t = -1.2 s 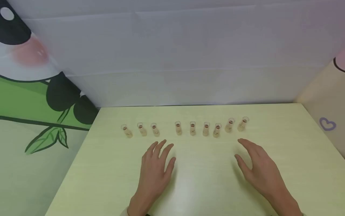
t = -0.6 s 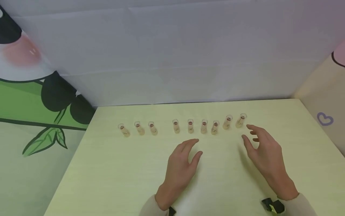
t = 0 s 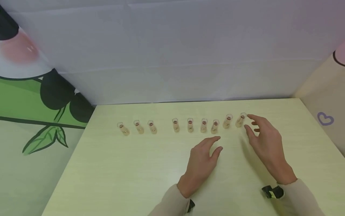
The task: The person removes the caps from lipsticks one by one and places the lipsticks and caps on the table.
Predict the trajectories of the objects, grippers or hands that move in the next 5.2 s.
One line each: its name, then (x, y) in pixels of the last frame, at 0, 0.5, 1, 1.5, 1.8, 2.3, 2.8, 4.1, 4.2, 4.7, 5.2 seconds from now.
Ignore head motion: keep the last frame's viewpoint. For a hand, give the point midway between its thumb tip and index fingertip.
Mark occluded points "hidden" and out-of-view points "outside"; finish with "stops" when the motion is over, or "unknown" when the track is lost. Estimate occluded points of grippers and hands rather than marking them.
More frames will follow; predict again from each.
gold lipstick tube: (240, 121) (240, 121) (239, 125) (239, 125) (239, 126) (239, 129) (239, 133) (233, 113) (231, 114) (217, 115) (223, 117)
clear lipstick cap: (243, 117) (243, 117) (242, 120) (241, 120) (243, 121) (244, 125) (245, 129) (240, 109) (238, 111) (223, 112) (230, 115)
left hand: (216, 142) (227, 141) (231, 140) (230, 139) (232, 138) (232, 135) (233, 136) (221, 125) (219, 127) (208, 129) (209, 131)
right hand: (242, 122) (239, 120) (237, 120) (237, 120) (238, 120) (243, 124) (244, 127) (234, 119) (233, 121) (221, 127) (219, 129)

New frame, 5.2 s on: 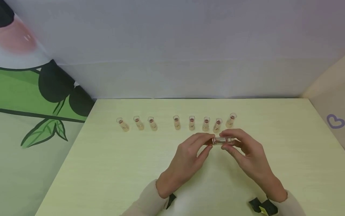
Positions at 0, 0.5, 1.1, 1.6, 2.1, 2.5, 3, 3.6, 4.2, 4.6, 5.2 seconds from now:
clear lipstick cap: (226, 140) (224, 143) (224, 143) (224, 143) (225, 142) (226, 142) (232, 140) (237, 139) (235, 143) (231, 147) (231, 149)
right hand: (218, 141) (215, 143) (215, 143) (214, 144) (215, 141) (215, 143) (222, 139) (227, 138) (224, 144) (223, 146) (225, 148)

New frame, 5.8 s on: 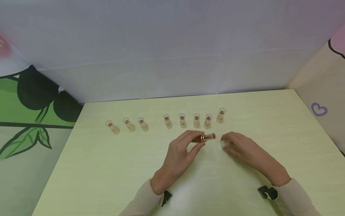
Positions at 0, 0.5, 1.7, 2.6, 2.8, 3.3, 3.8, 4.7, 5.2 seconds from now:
gold lipstick tube: (205, 138) (205, 139) (209, 142) (204, 149) stops
clear lipstick cap: (222, 112) (222, 112) (222, 112) (224, 111) (224, 111) (224, 112) (224, 111) (231, 110) (232, 111)
left hand: (199, 140) (200, 141) (203, 145) (201, 151) (200, 151) (199, 152) (199, 151) (198, 145) (197, 140)
right hand: (218, 144) (217, 142) (220, 113) (216, 114) (216, 114) (216, 114) (217, 113) (223, 113) (223, 115)

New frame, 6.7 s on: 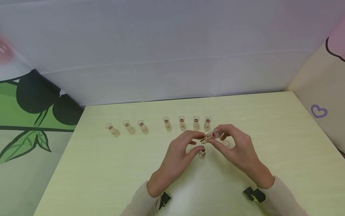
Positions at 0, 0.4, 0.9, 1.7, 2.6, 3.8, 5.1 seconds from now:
gold lipstick tube: (209, 137) (206, 140) (205, 141) (205, 140) (204, 141) (200, 140) (196, 136)
clear lipstick cap: (215, 134) (213, 137) (213, 138) (213, 138) (213, 138) (220, 134) (214, 142)
left hand: (200, 142) (200, 143) (200, 144) (199, 143) (198, 143) (195, 141) (192, 138)
right hand: (207, 136) (205, 138) (205, 139) (206, 138) (205, 140) (214, 134) (206, 143)

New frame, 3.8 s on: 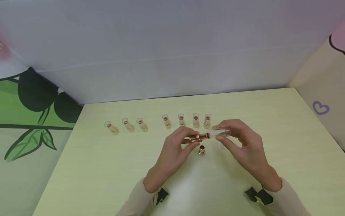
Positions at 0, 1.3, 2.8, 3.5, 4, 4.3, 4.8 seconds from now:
gold lipstick tube: (199, 138) (196, 134) (194, 134) (190, 138) (190, 146) (190, 150) (189, 151)
clear lipstick cap: (220, 133) (214, 140) (214, 144) (215, 144) (213, 149) stops
left hand: (194, 139) (192, 136) (190, 136) (185, 140) (186, 149) (185, 152) (185, 154)
right hand: (214, 132) (205, 141) (207, 146) (206, 144) (206, 140) (207, 137) (207, 129)

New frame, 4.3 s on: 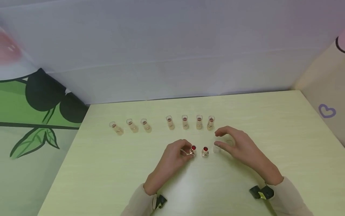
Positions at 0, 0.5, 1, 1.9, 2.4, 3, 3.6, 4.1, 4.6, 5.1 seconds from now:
gold lipstick tube: (192, 151) (192, 153) (191, 153) (191, 153) (190, 159) stops
gold lipstick with clear cap: (211, 122) (211, 122) (211, 122) (212, 122) (212, 121) (209, 121) (196, 139) (194, 141) stops
left hand: (188, 153) (187, 155) (187, 156) (187, 155) (180, 148) (181, 133) (183, 139) (186, 144) stops
right hand: (210, 139) (209, 130) (209, 120) (208, 119) (209, 118) (207, 121) (197, 136) (197, 139) stops

